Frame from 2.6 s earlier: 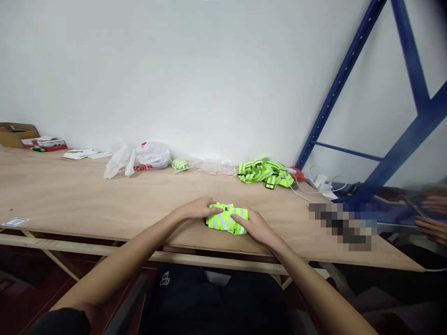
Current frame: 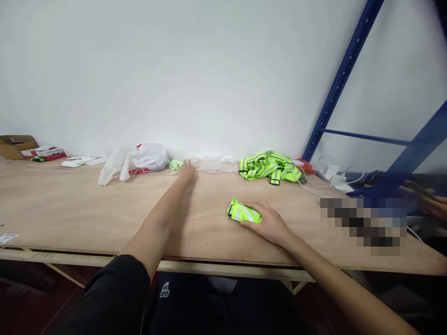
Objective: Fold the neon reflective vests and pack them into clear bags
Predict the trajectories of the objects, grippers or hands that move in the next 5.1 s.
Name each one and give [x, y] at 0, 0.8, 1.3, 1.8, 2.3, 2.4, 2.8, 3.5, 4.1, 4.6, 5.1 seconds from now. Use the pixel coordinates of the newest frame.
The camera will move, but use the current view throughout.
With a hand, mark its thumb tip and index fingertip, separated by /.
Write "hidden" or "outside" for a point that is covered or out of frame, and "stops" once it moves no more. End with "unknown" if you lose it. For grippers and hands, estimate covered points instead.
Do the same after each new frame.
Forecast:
clear zip bag: hidden [200, 162] [196, 157] [210, 197] [216, 202] [216, 202] [209, 205] [213, 210] [223, 208] [225, 213] [231, 218]
left hand: [194, 174]/[194, 169] [196, 168]/[196, 159] [187, 131]/[192, 131] [192, 196]/[198, 176] [212, 217]/[229, 191] [217, 217]/[229, 191] [219, 217]/[223, 194] [203, 227]/[225, 195] [225, 225]/[236, 191] [229, 228]/[241, 194] [240, 239]/[250, 201]

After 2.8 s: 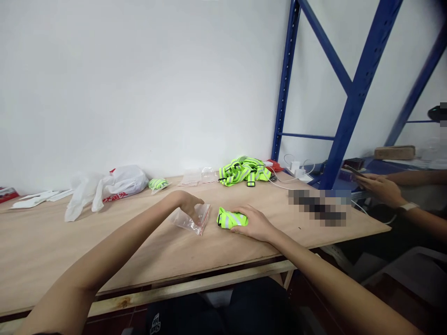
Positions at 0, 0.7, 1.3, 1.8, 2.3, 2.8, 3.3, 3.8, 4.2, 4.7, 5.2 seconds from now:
neon reflective vest: [232, 220] [232, 219] [232, 219] [231, 220] [227, 224] [226, 224] [225, 223] [219, 219] [209, 206] [207, 218] [201, 219]
clear zip bag: [192, 218] [197, 221] [204, 217] [208, 221] [214, 226] [211, 225] [212, 225] [209, 222] [206, 208] [204, 218] [198, 217]
left hand: [201, 227]/[205, 204] [188, 240]/[207, 205] [208, 234]/[215, 199] [212, 236]/[220, 201] [223, 243]/[228, 205] [226, 243]/[228, 210] [218, 241]/[225, 217] [217, 238]/[219, 211] [212, 203]/[214, 198] [200, 185]/[210, 191] [199, 184]/[208, 183]
right hand: [231, 229]/[229, 210] [231, 229]/[230, 212] [231, 228]/[230, 212] [231, 229]/[229, 213] [226, 234]/[221, 216] [225, 232]/[222, 215] [228, 231]/[223, 214] [220, 223]/[221, 213] [218, 198]/[223, 188] [206, 187]/[211, 197] [208, 197]/[209, 197]

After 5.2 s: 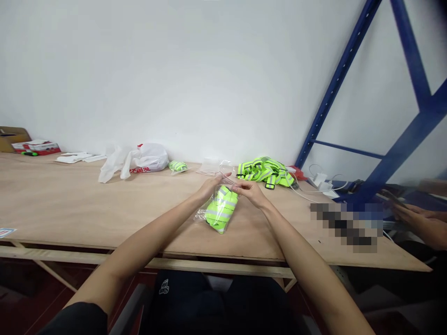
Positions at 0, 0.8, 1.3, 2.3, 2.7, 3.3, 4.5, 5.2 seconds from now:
neon reflective vest: [221, 208] [221, 209] [229, 208] [229, 209] [228, 209] [228, 209] [230, 214] [230, 216]
clear zip bag: [218, 206] [219, 207] [226, 205] [227, 206] [226, 206] [227, 207] [228, 212] [229, 215]
left hand: [226, 174]/[232, 175] [227, 184]/[223, 188] [223, 176]/[224, 185] [219, 181]/[214, 186] [218, 183]/[213, 187] [219, 185]/[214, 188] [226, 188]/[220, 192] [228, 192]/[224, 194]
right hand: [232, 189]/[231, 190] [232, 189]/[231, 194] [240, 182]/[239, 187] [240, 184]/[241, 188] [238, 184]/[241, 190] [237, 186]/[240, 191] [233, 191]/[234, 193] [231, 192]/[232, 195]

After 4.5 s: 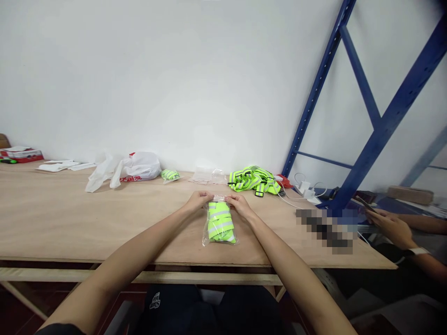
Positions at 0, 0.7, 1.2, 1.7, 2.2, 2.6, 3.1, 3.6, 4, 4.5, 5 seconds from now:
neon reflective vest: [221, 221] [222, 224] [222, 225] [222, 225] [222, 225] [222, 223] [220, 208] [223, 201] [220, 200] [193, 173] [191, 173]
clear zip bag: [219, 220] [220, 222] [221, 223] [221, 223] [221, 223] [220, 222] [219, 206] [223, 200] [220, 200] [193, 173] [191, 173]
left hand: [217, 196]/[212, 200] [219, 200]/[216, 202] [219, 201]/[217, 203] [220, 202]/[216, 204] [217, 201]/[212, 204] [215, 197]/[212, 205] [217, 204]/[218, 205] [219, 206]/[219, 191] [220, 204]/[223, 191] [187, 178]/[188, 164] [193, 191]/[194, 190]
right hand: [224, 198]/[225, 201] [222, 200]/[223, 202] [221, 200]/[221, 204] [220, 201]/[222, 204] [222, 200]/[224, 203] [224, 199]/[225, 204] [232, 191]/[231, 196] [222, 201]/[222, 201] [221, 203]/[220, 197] [226, 199]/[225, 195] [250, 199]/[252, 193]

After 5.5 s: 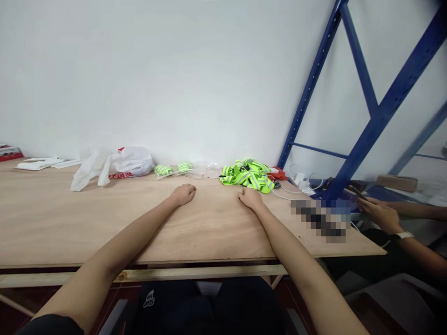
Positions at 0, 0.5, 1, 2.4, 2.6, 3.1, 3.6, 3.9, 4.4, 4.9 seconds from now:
neon reflective vest: [251, 181] [221, 214] [223, 215] [151, 181] [154, 185] [128, 192] [139, 202] [148, 205] [159, 216] [163, 217]
neon reflective vest: [236, 173] [218, 184] [213, 186] [213, 186] [205, 186] [225, 185] [235, 197] [231, 199] [225, 214] [240, 184]
left hand: [195, 191]/[197, 191] [216, 214]/[220, 208] [216, 219]/[221, 210] [121, 100]/[110, 101] [127, 119]/[123, 118] [41, 123]/[41, 118] [112, 168]/[100, 163] [146, 177]/[145, 176] [174, 201]/[176, 194] [175, 209]/[180, 197]
right hand: [239, 194]/[242, 194] [180, 243]/[180, 242] [223, 227]/[216, 204] [245, 218]/[242, 203] [218, 199]/[205, 185] [229, 193]/[225, 185] [247, 196]/[237, 193] [234, 186]/[234, 178] [224, 231]/[219, 213] [237, 173]/[235, 167]

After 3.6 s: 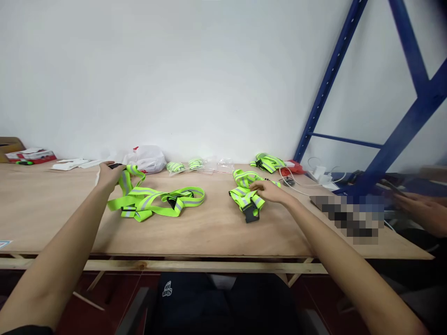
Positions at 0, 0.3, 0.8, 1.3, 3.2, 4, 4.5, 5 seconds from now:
neon reflective vest: [154, 198] [161, 201] [173, 211] [176, 213] hidden [209, 185] [212, 195] [214, 197]
neon reflective vest: [248, 194] [244, 195] [237, 211] [251, 179] [255, 167] stops
left hand: [127, 166]/[117, 162] [158, 174]/[158, 174] [186, 198]/[188, 190] [187, 205]/[191, 194] unknown
right hand: [260, 192]/[249, 188] [246, 181]/[245, 173] [236, 227]/[231, 210] [249, 168]/[246, 162] unknown

